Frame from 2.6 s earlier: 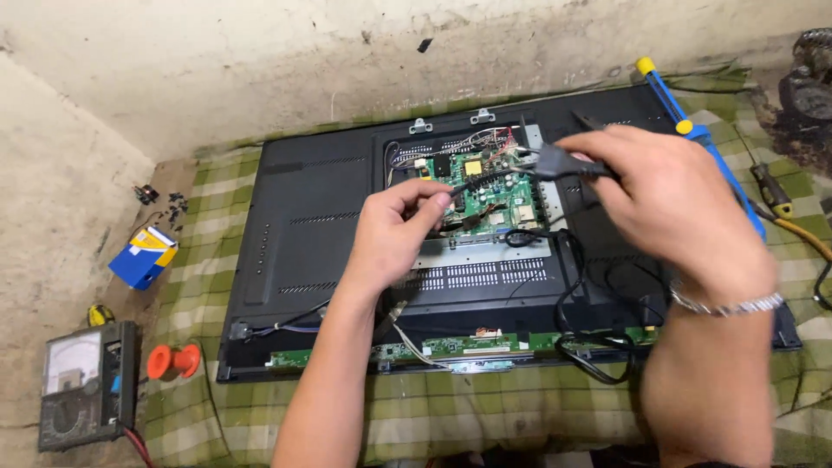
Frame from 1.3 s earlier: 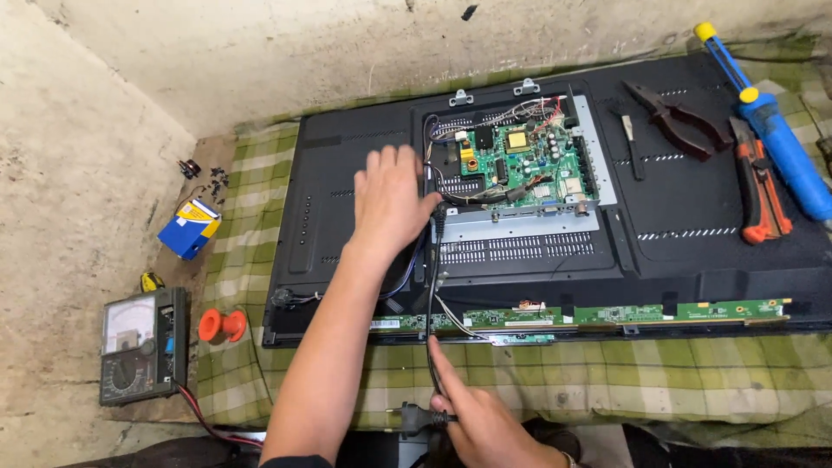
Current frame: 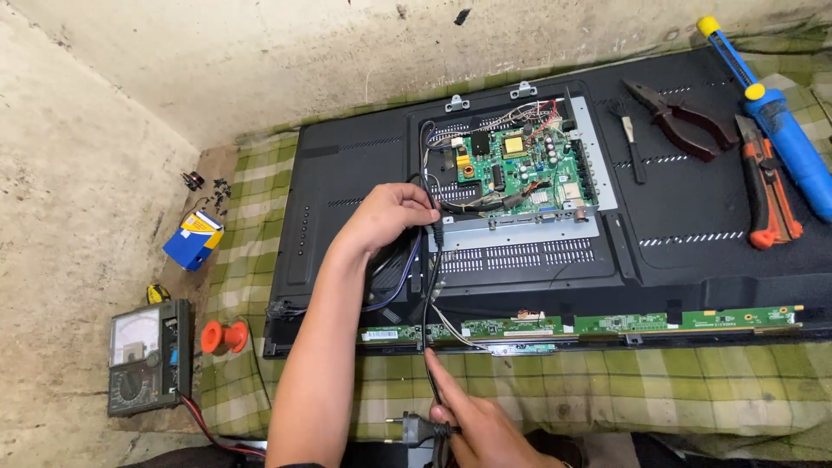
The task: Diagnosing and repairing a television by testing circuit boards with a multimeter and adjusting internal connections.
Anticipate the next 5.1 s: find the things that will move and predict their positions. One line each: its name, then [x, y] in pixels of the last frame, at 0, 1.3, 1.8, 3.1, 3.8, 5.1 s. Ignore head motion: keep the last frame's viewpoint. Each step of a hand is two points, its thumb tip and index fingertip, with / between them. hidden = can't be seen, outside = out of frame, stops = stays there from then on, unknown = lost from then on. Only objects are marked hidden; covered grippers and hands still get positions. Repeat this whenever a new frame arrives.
black power cord with plug: [419, 428] [411, 430] [410, 430] [406, 430] [441, 441] [584, 310]
left hand: [431, 218]/[434, 213] [428, 211]/[432, 204] [434, 215]/[428, 224] [431, 225]/[435, 216] [410, 221]/[411, 211] [384, 283]/[386, 270]
right hand: [452, 430]/[432, 345] [450, 432]/[426, 349] [454, 436]/[426, 353] [449, 433]/[420, 354] [468, 441]/[444, 377] [539, 273]/[526, 269]

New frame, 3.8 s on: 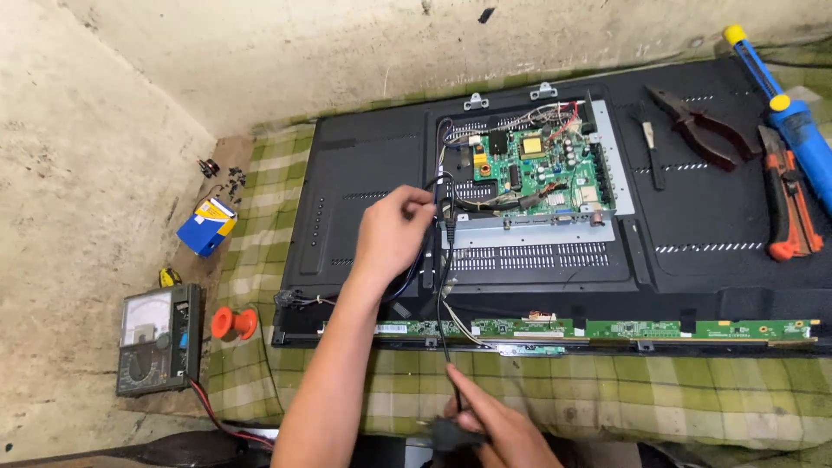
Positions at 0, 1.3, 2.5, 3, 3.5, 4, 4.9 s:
black power cord with plug: [449, 433] [605, 310] [429, 193] [432, 199] [434, 195] [429, 274] [436, 275]
blue and purple wire bundle: [406, 283] [409, 272] [417, 285] [416, 290] [415, 294] [361, 306] [381, 305]
left hand: [428, 214]/[429, 204] [399, 274]/[402, 261] [422, 280]/[423, 267] [427, 285]/[426, 261] [441, 299]/[435, 264] [415, 307]/[394, 268] [274, 302]/[277, 295]
right hand: [474, 435]/[454, 370] [562, 271]/[546, 267] [445, 197]/[443, 188] [443, 202]/[438, 194] [443, 198]/[439, 183] [444, 278]/[433, 265] [450, 282]/[420, 273]

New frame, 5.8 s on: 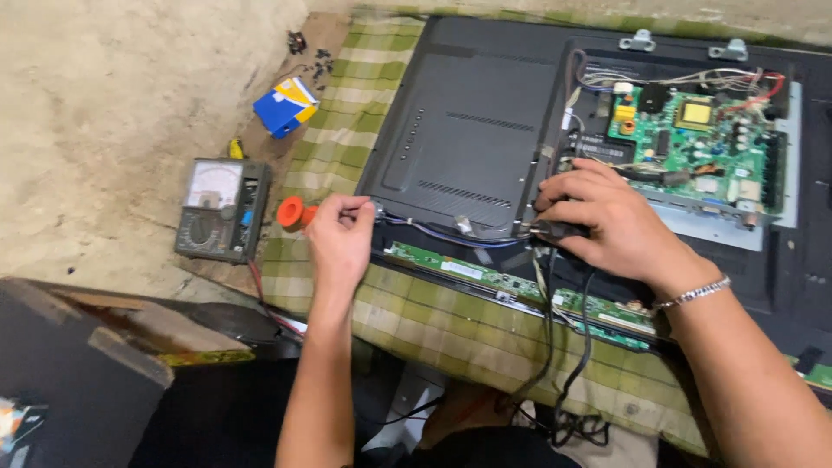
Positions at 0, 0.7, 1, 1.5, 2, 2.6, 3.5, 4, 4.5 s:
black power cord with plug: [554, 231] [555, 237] [557, 239] [558, 227] [551, 102] [578, 101] [682, 154] outside outside
blue and purple wire bundle: [474, 242] [503, 248] [500, 244] [515, 248] [514, 246] [519, 245] [522, 252] [498, 245] [498, 245]
left hand: [367, 210]/[367, 206] [509, 250]/[510, 239] [523, 252]/[520, 241] [525, 253]/[530, 246] [529, 260]/[539, 239] [527, 258]/[542, 244] [534, 263]/[535, 226] [521, 318]/[533, 299] [495, 319]/[501, 301]
right hand: [560, 239]/[544, 225] [555, 243]/[546, 228] [556, 247]/[547, 231] [560, 230]/[567, 221] [549, 118]/[545, 82] [575, 114]/[577, 107] [646, 158]/[626, 138] outside outside

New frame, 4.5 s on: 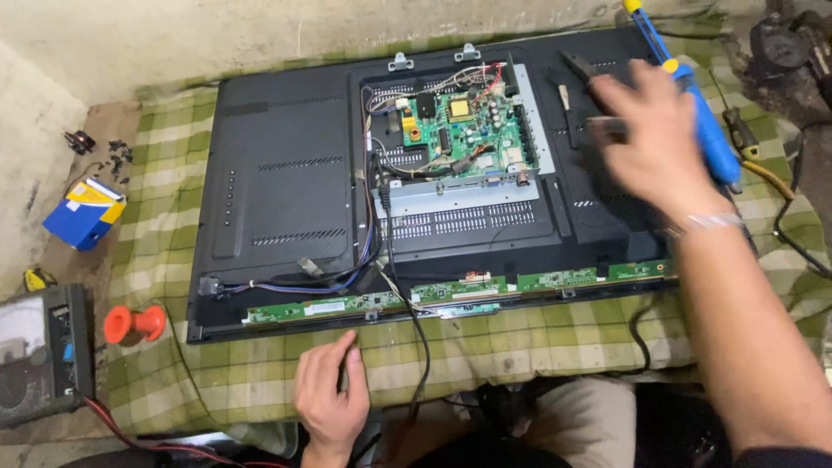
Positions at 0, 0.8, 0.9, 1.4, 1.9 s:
black power cord with plug: [616, 127] [689, 104] [699, 105] [783, 354] outside
dark red-handled pliers: [591, 78] [676, 80] [677, 79] [695, 113] hidden
blue desoldering pump: [695, 110] [685, 57] [684, 60] [732, 134] [732, 134]
left hand: [354, 354]/[351, 335] [354, 353]/[351, 337] [352, 355]/[350, 336] [355, 353]/[353, 336] [345, 336]/[339, 322]
right hand: [600, 133]/[599, 83] [679, 114]/[680, 92] [692, 115]/[698, 83] [785, 376]/[776, 337] outside

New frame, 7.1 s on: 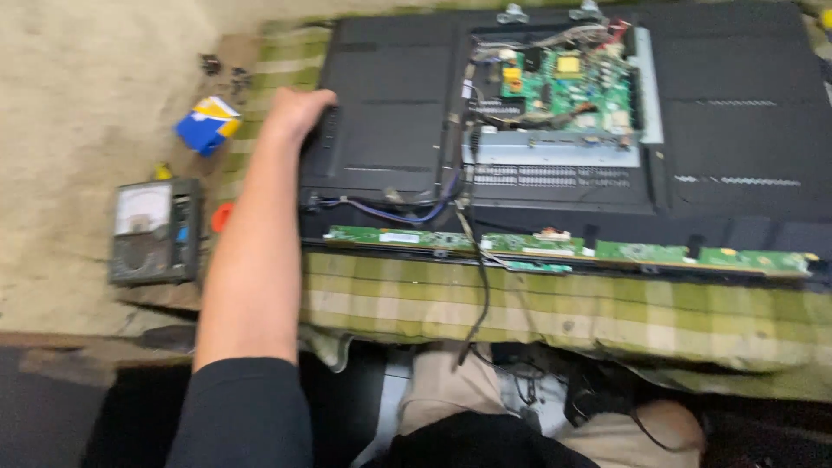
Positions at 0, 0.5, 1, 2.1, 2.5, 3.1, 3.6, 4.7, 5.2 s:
grey analog multimeter: [156, 231] [156, 231] [156, 231] [158, 238] [159, 220] [260, 177] [343, 111] [359, 73] [359, 73]
red test probe with lead: hidden hidden hidden [205, 302] [205, 302] [271, 273] [418, 370] [412, 404] [323, 421]
black test probe with lead: hidden hidden hidden hidden hidden [289, 298] [436, 415] [444, 396] [401, 391]
left hand: [342, 107]/[318, 102] [332, 94]/[322, 101] [343, 90]/[334, 99] [200, 234]/[187, 236] [195, 224]/[143, 214] [300, 203]/[205, 137] [385, 128]/[287, 72] [418, 414]/[431, 397] [394, 414]/[392, 411]

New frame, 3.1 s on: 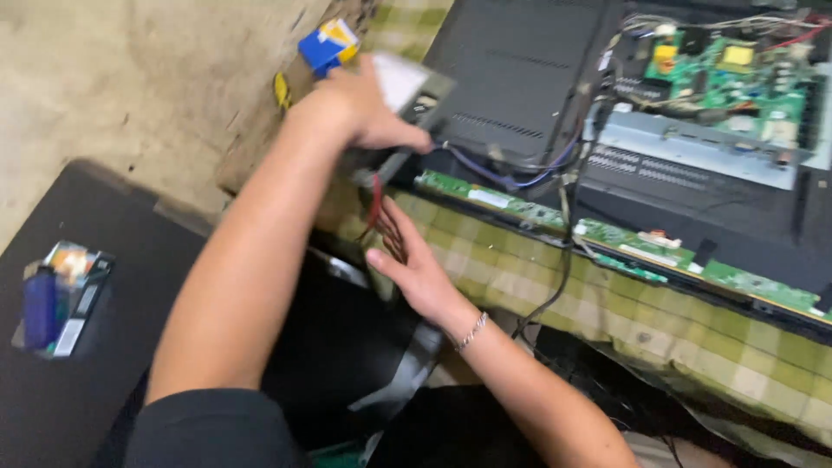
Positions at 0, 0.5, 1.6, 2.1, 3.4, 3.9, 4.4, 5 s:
grey analog multimeter: [390, 114] [490, 70] [532, 32] [532, 32] [542, 34] stops
red test probe with lead: [376, 208] [492, 345] [487, 373] [369, 361] [428, 382] [470, 402] [402, 374] [414, 210]
black test probe with lead: [387, 237] [498, 393] [520, 377] [447, 361] [477, 395] [502, 400] [762, 415] outside
left hand: [419, 151]/[352, 63] [525, 99]/[446, 17] [482, 385]/[499, 374] [435, 379]/[435, 376] [443, 391]/[435, 388] [488, 408]/[490, 393] [432, 374]/[433, 353] [434, 196]/[428, 173]
right hand: [371, 257]/[381, 201] [484, 413]/[477, 416] [507, 376]/[494, 313] [488, 270]/[520, 298] [514, 38]/[534, 22] [474, 389]/[471, 350] [738, 386]/[765, 356] [822, 314]/outside

